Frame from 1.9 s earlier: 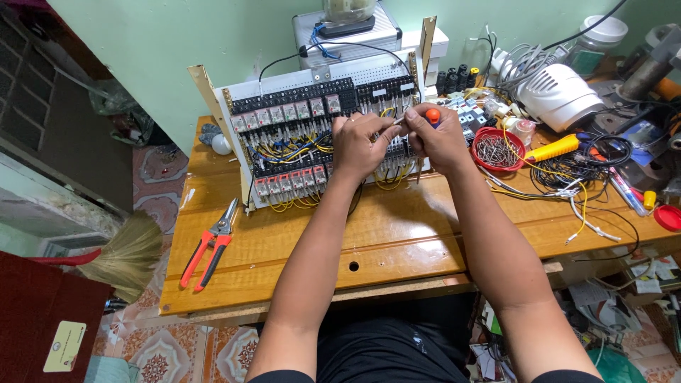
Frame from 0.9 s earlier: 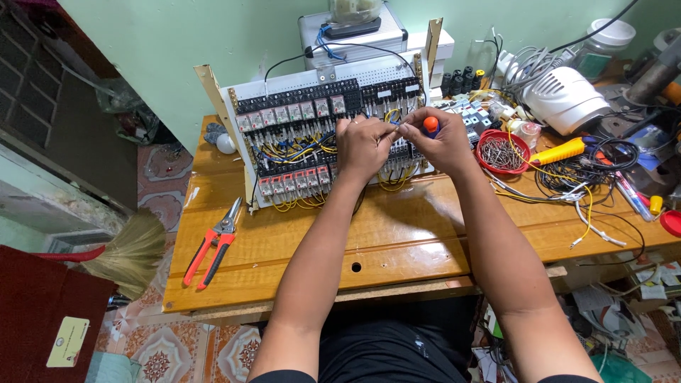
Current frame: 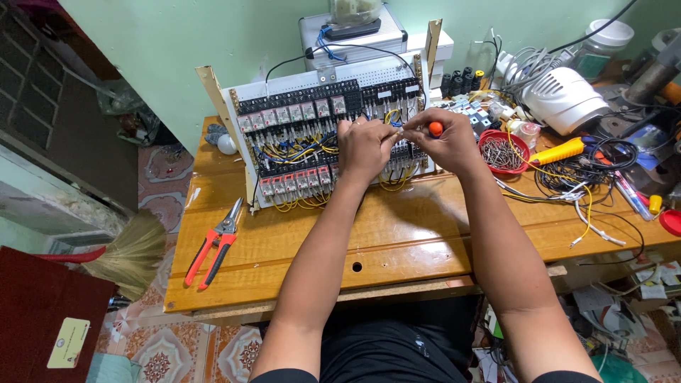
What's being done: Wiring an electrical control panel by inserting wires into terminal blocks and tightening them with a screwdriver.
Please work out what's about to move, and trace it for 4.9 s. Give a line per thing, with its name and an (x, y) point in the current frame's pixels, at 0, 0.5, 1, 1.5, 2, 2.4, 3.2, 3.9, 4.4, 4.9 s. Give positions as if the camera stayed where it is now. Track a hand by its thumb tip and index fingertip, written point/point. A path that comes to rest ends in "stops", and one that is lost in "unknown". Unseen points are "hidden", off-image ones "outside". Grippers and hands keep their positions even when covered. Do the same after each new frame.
orange and blue screwdriver: (435, 131) (427, 136) (422, 139) (428, 133) (437, 128) (431, 129) (427, 132) (450, 111) (444, 70) (425, 86)
yellow wire with white ferrule: (399, 133) (393, 134) (393, 134) (395, 131) (401, 130) (401, 130) (400, 129) (389, 117) stops
left hand: (398, 134)/(397, 132) (394, 134)/(393, 138) (394, 134)/(394, 138) (396, 134)/(395, 136) (402, 135)/(398, 131) (403, 132)/(400, 131) (398, 134)/(394, 132) (387, 122)/(380, 130) (384, 121)/(380, 139) (382, 122)/(377, 143)
right hand: (404, 133)/(405, 125) (398, 136)/(399, 133) (400, 137)/(401, 135) (402, 133)/(399, 126) (409, 120)/(410, 122) (406, 123)/(406, 123) (408, 121)/(406, 119) (442, 119)/(434, 95) (419, 62)/(442, 58) (405, 75)/(419, 79)

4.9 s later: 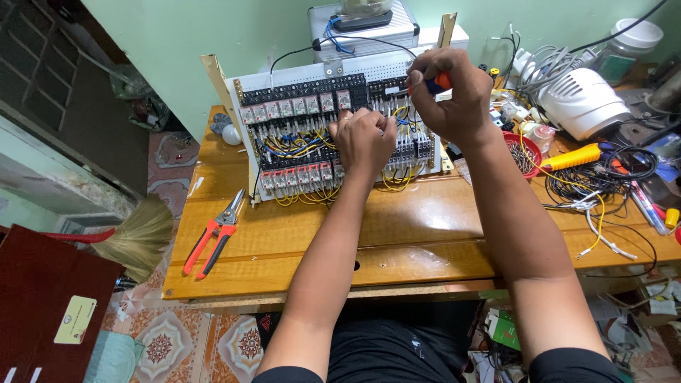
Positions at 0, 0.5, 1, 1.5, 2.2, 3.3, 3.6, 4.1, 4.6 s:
orange and blue screwdriver: (434, 84) (421, 94) (413, 99) (410, 97) (412, 93) (418, 92) stops
right hand: (414, 72)/(428, 77) (401, 85)/(415, 87) (396, 98)/(404, 95) (394, 99)/(405, 89) (394, 93)/(406, 86) (399, 89)/(403, 83) (402, 88)/(406, 84) (404, 95)/(405, 82) (405, 95)/(405, 81)

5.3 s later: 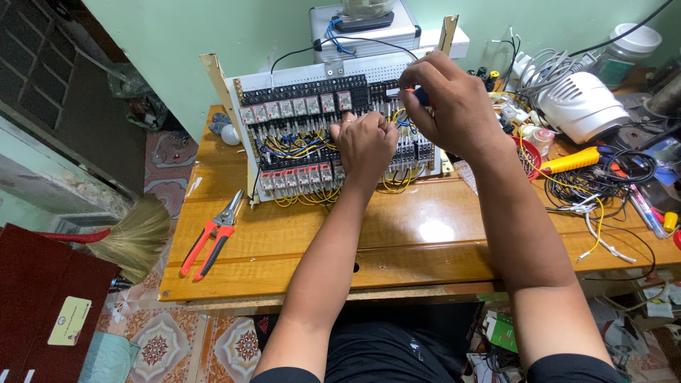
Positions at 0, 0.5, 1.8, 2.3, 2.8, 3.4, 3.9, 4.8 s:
orange and blue screwdriver: (421, 96) (419, 96) (427, 94) (426, 93) (426, 91) (668, 151) (585, 173) (558, 204)
long black wire with white ferrules: hidden hidden hidden hidden hidden hidden (606, 242) (548, 204)
left hand: (384, 125)/(381, 140) (383, 125)/(380, 139) (385, 125)/(381, 140) (383, 125)/(382, 139) (392, 118)/(384, 133) (395, 115)/(387, 126) stops
right hand: (405, 91)/(406, 82) (400, 93)/(404, 83) (420, 86)/(416, 81) (418, 85)/(417, 82) (418, 84)/(419, 81) (669, 115)/(656, 117) (552, 176)/(561, 151) (549, 206)/(542, 198)

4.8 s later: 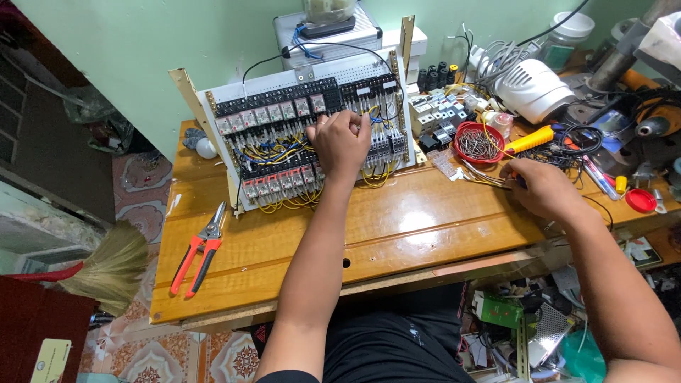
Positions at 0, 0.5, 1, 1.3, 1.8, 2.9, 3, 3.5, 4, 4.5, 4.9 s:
orange and blue screwdriver: (520, 182) (524, 160) (439, 145) (425, 157) (461, 203) (427, 121) (426, 122) (436, 134) (440, 136) (456, 215) (471, 207)
short black wire with white ferrules: (492, 180) (493, 146) (411, 129) (404, 141) (400, 158) (389, 169) (386, 172) (389, 174) (388, 174) (384, 171) (389, 166)
long black wire with white ferrules: (511, 183) (551, 220) (446, 202) (438, 207) (437, 211) (466, 221) (466, 221) (466, 221) (466, 221) (434, 218) (452, 223)
left hand: (366, 114)/(361, 126) (366, 111)/(363, 115) (393, 131)/(391, 126) (402, 136)/(400, 127) (387, 128)/(393, 121) (394, 132)/(400, 129) (396, 130)/(401, 127) (405, 138)/(404, 135) (404, 136)/(406, 135) (400, 135)/(396, 132) (399, 136)/(395, 132)
right hand: (513, 185)/(506, 178) (504, 154)/(506, 145) (429, 138)/(426, 138) (416, 148)/(413, 150) (448, 210)/(450, 202) (400, 115)/(399, 104) (400, 116)/(399, 107) (410, 126)/(411, 124) (411, 130)/(414, 122) (442, 226)/(442, 218) (450, 223)/(453, 212)

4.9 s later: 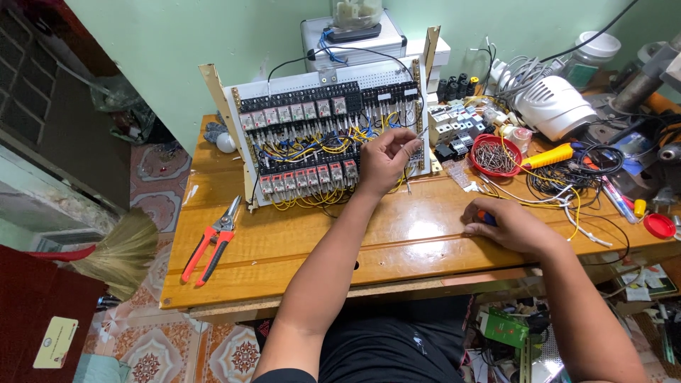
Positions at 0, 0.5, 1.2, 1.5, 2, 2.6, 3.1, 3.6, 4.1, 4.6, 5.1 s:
orange and blue screwdriver: (486, 217) (507, 201) (510, 100) (440, 75) (424, 89) (430, 86) (412, 98) (410, 104) hidden hidden hidden
short black wire with white ferrules: (406, 170) (402, 173) (398, 174) (387, 165) (390, 169) (398, 147) (397, 151) (398, 153) stops
long black wire with white ferrules: (466, 232) (485, 207) (495, 210) hidden hidden hidden hidden hidden hidden hidden hidden
left hand: (418, 141)/(415, 136) (418, 143)/(417, 142) (396, 131)/(396, 137) (370, 125)/(375, 136) (376, 133)/(377, 143) (381, 119)/(380, 130) (383, 119)/(383, 127) (380, 118)/(382, 130) (379, 116)/(382, 129) (380, 114)/(380, 124) (378, 119)/(380, 123)
right hand: (464, 232)/(468, 221) (486, 211)/(489, 207) (492, 80)/(478, 80) (417, 69)/(428, 63) (401, 86)/(408, 78) (405, 84)/(412, 74) (394, 97)/(399, 85) (391, 102)/(395, 92) (389, 101)/(393, 97) (396, 100)/(399, 95) (395, 101)/(400, 95)

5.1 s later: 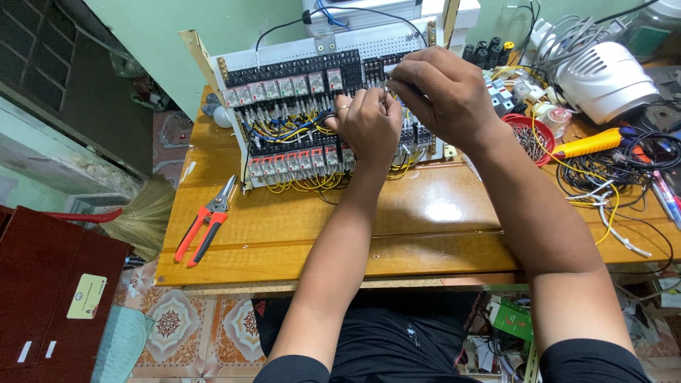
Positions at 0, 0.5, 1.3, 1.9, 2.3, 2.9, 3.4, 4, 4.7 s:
orange and blue screwdriver: hidden hidden (407, 85) (418, 76) (469, 45) (438, 63) (450, 54) (416, 130) (377, 105)
short black wire with white ferrules: (403, 143) hidden hidden hidden (405, 103) (408, 101) (409, 99) (409, 99) hidden
left hand: (382, 99)/(383, 104) (382, 98)/(383, 111) (383, 98)/(383, 110) (383, 100)/(382, 107) (384, 99)/(384, 104) (387, 93)/(389, 94) (395, 112)/(388, 102) (328, 104)/(328, 102) (342, 113)/(337, 88)
right hand: (392, 82)/(397, 75) (395, 84)/(401, 75) (392, 86)/(413, 77) (394, 77)/(423, 66) (455, 31)/(477, 52) (417, 45)/(438, 76) (429, 47)/(440, 62) (395, 141)/(393, 136) (339, 83)/(348, 88)

